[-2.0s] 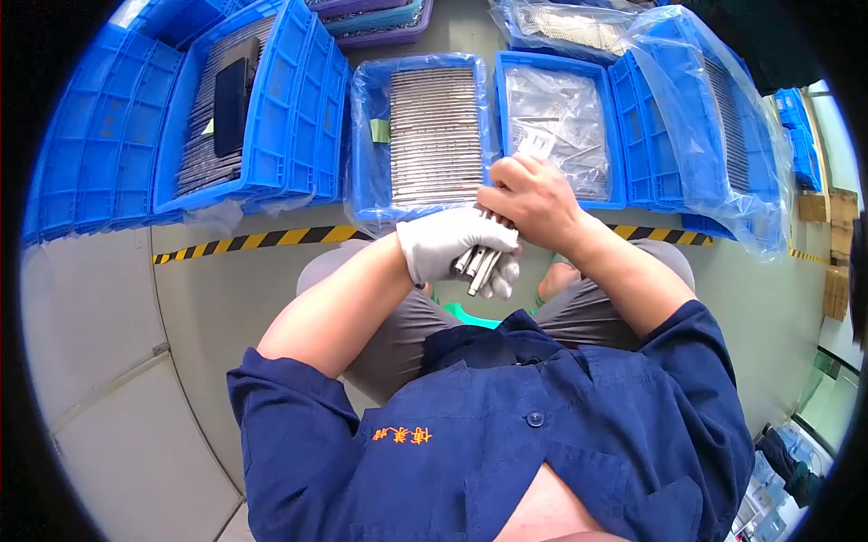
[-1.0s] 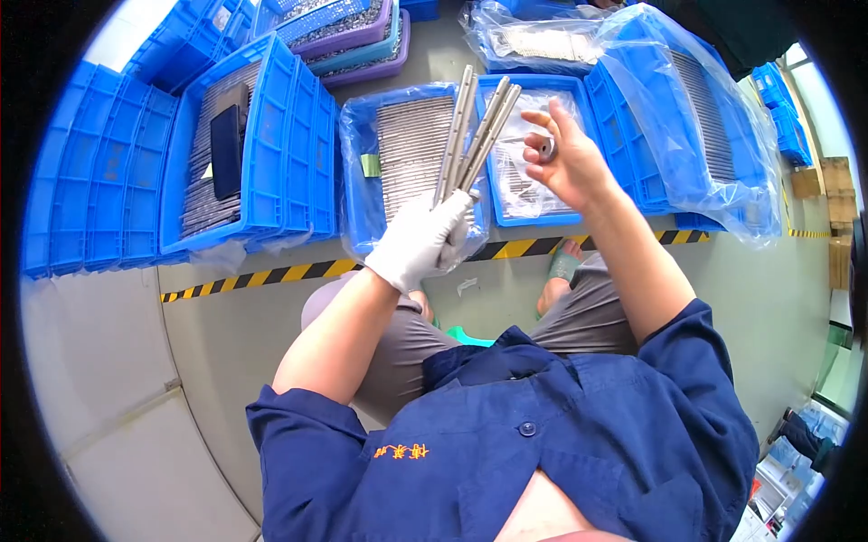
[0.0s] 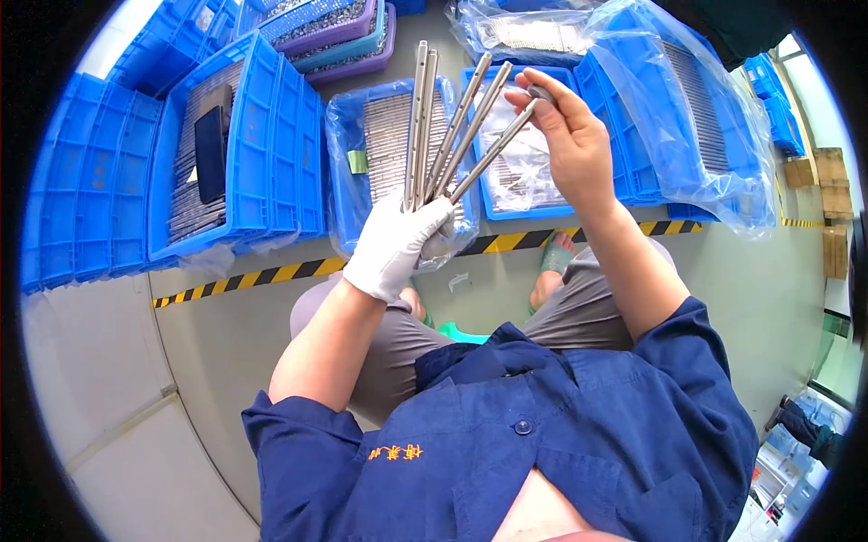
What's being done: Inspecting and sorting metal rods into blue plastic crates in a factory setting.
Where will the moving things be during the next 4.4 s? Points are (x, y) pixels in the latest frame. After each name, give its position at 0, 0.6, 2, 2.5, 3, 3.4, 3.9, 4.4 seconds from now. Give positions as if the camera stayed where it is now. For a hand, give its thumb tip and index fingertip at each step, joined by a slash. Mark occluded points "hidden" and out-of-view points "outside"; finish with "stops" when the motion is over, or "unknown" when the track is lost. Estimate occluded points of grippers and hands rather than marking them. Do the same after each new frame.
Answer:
bundle of metal rods: (445, 146) (455, 160) (477, 182) (493, 203) (497, 208) (501, 211) (509, 220) (519, 240)
small metal ring gauge: (541, 95) (564, 116) (564, 105) (541, 131) (566, 124) (559, 133) (557, 123) (582, 140)
left hand: (449, 198)/(448, 220) (435, 211)/(432, 220) (448, 231)/(449, 242) (462, 247)/(461, 252) (467, 250)/(462, 267) (475, 252)/(462, 268) (480, 266)/(470, 273) (486, 270)/(478, 281)
right hand: (540, 103)/(528, 76) (566, 134)/(545, 95) (574, 107)/(554, 89) (546, 151)/(529, 128) (578, 139)/(548, 109) (559, 159)/(542, 122) (567, 135)/(540, 108) (589, 167)/(572, 128)

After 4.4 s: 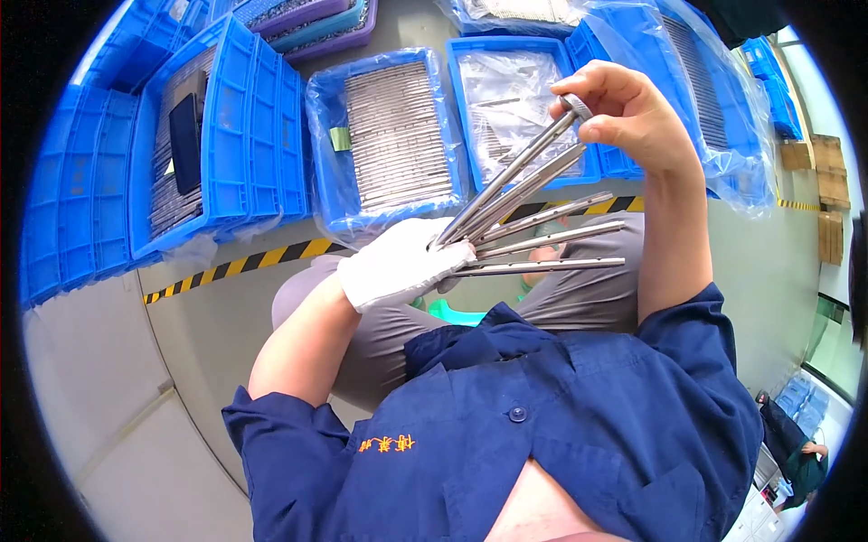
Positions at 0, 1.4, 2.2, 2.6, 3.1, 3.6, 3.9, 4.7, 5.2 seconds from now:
bundle of metal rods: (509, 214) (394, 132) (402, 131) (403, 134) hidden hidden hidden hidden hidden
small metal ring gauge: (576, 107) (638, 96) (614, 101) (608, 105) (568, 113) (653, 127) (719, 148) (742, 168) (735, 154)
bundle of metal rods: hidden hidden hidden hidden hidden hidden (678, 105) (688, 110) (706, 98)
left hand: (474, 248)/(466, 259) (362, 139)/(364, 135) (398, 141)/(394, 115) (399, 137)/(394, 119) (363, 112)/(350, 119) (671, 60)/(665, 30) (675, 106)/(669, 79) (670, 107)/(661, 94) (697, 75)/(690, 70)
right hand: (585, 135)/(565, 94) (642, 98)/(631, 79) (617, 103)/(608, 88) (610, 105)/(604, 90) (574, 126)/(568, 103) (654, 141)/(648, 114) (723, 160)/(715, 134) (748, 180)/(736, 156) (741, 167)/(727, 142)

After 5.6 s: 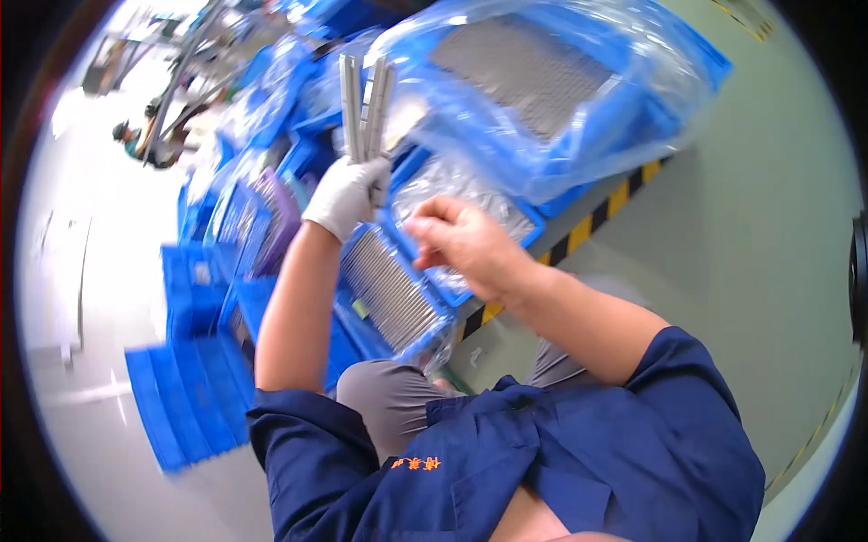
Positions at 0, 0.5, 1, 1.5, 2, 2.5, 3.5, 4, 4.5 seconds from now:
bundle of metal rods: (365, 129) (377, 392) (402, 427) (314, 333) (312, 330) (335, 336) (342, 332) (351, 348) (332, 340)
left hand: (391, 160)/(389, 172) (409, 416)/(425, 392) (422, 465)/(453, 438) (353, 360)/(360, 351) (341, 352)/(355, 354) (365, 372)/(380, 374) (358, 368)/(373, 351) (351, 383)/(383, 360) (343, 338)/(367, 335)
right hand: (411, 220)/(410, 221) (347, 362)/(350, 363) (383, 415)/(389, 411) (307, 332)/(311, 315) (329, 213)/(324, 212) (314, 301)/(323, 303) (324, 288)/(330, 285) (323, 299)/(331, 302) (331, 315)/(329, 316)

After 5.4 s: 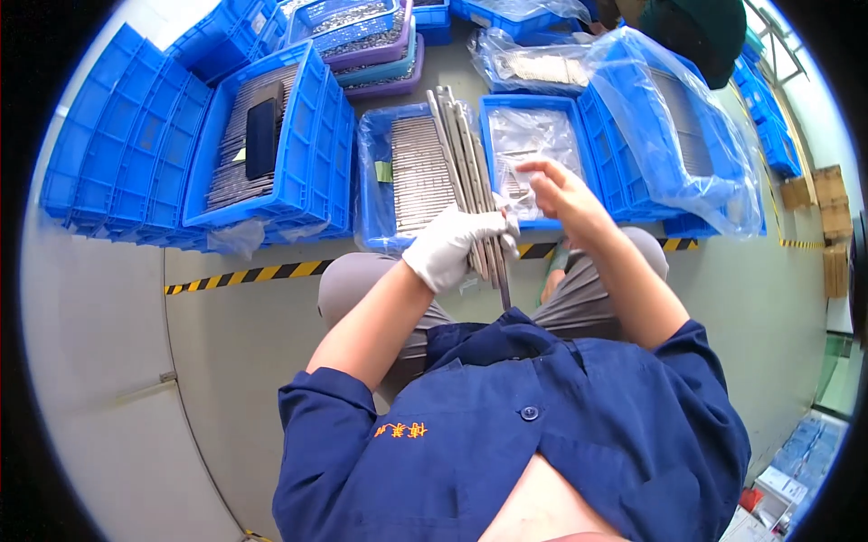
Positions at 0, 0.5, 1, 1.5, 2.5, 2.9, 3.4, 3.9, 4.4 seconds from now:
small metal ring gauge: hidden hidden hidden hidden (537, 126) (556, 100) (549, 120) (563, 117) (560, 109)
bundle of metal rods: (472, 190) (517, 294) (537, 221) (512, 137) (448, 127) (464, 131) (445, 128) (464, 140) (471, 142)
left hand: (505, 219)/(504, 211) (542, 347)/(546, 339) (467, 238)/(505, 238) (517, 214)/(526, 215) (457, 168)/(461, 182) (468, 176)/(470, 191) (446, 158)/(451, 179) (464, 173)/(460, 187) (464, 184)/(460, 188)
right hand: (528, 178)/(516, 172) (510, 305)/(492, 302) (509, 216)/(510, 214) (499, 122)/(482, 137) (539, 133)/(524, 116) (554, 105)/(545, 82) (555, 126)/(538, 101) (563, 128)/(552, 106) (565, 111)/(552, 103)

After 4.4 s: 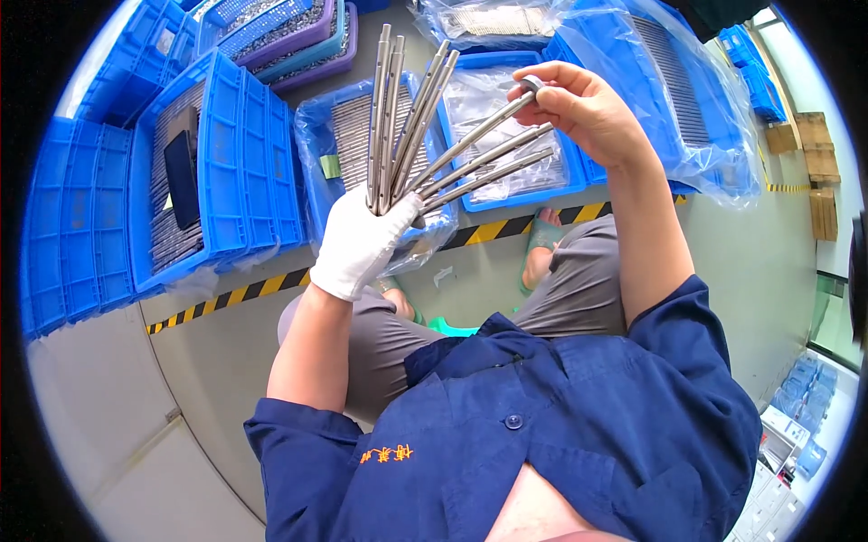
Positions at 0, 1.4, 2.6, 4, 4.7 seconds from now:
small metal ring gauge: (533, 88) (511, 129) (535, 120) (529, 127) (535, 101)
bundle of metal rods: (418, 142) (462, 194) (459, 197) (495, 245) (500, 245)
left hand: (416, 200)/(413, 202) (444, 236)/(446, 229) (446, 234)/(445, 241) (476, 279)/(476, 280) (480, 280)/(473, 285)
right hand: (541, 92)/(521, 79) (516, 150)/(494, 126) (540, 137)/(520, 104) (537, 140)/(510, 120) (554, 100)/(517, 89)

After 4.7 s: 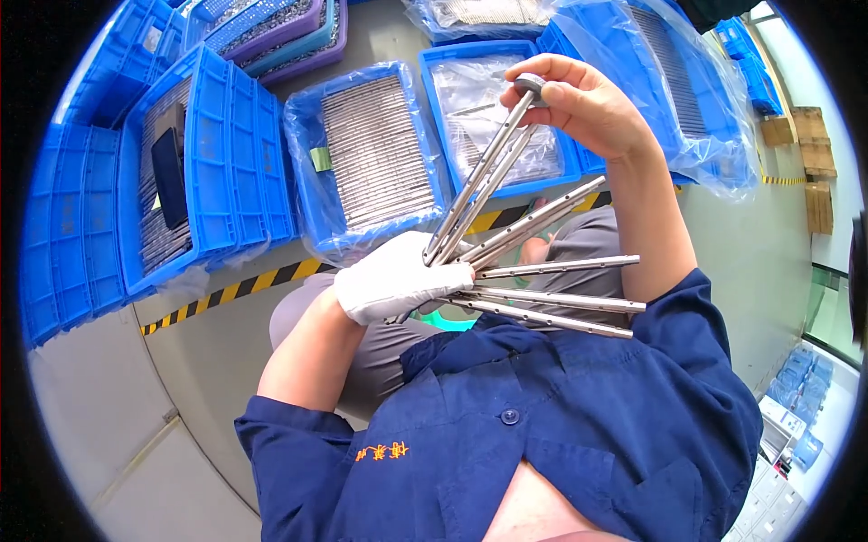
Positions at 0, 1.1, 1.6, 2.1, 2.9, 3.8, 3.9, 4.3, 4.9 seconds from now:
small metal ring gauge: (530, 88) hidden hidden hidden hidden (511, 70) (509, 70) (516, 90) (539, 89)
bundle of metal rods: (495, 237) (407, 182) (444, 192) (499, 107) (388, 124) (399, 138) (397, 138) (391, 134) (413, 141)
left hand: (475, 274)/(467, 279) (438, 197)/(449, 200) (392, 169)/(443, 191) (432, 130)/(457, 111) (406, 181)/(413, 200) (418, 194)/(424, 218) (419, 196)/(425, 220) (403, 199)/(405, 220) (410, 208)/(412, 218)
right hand: (550, 87)/(511, 75) (479, 129)/(463, 105) (438, 175)/(449, 166) (447, 130)/(448, 132) (474, 149)/(445, 129) (506, 76)/(497, 52) (505, 76)/(495, 53) (521, 104)/(496, 66) (546, 106)/(519, 72)

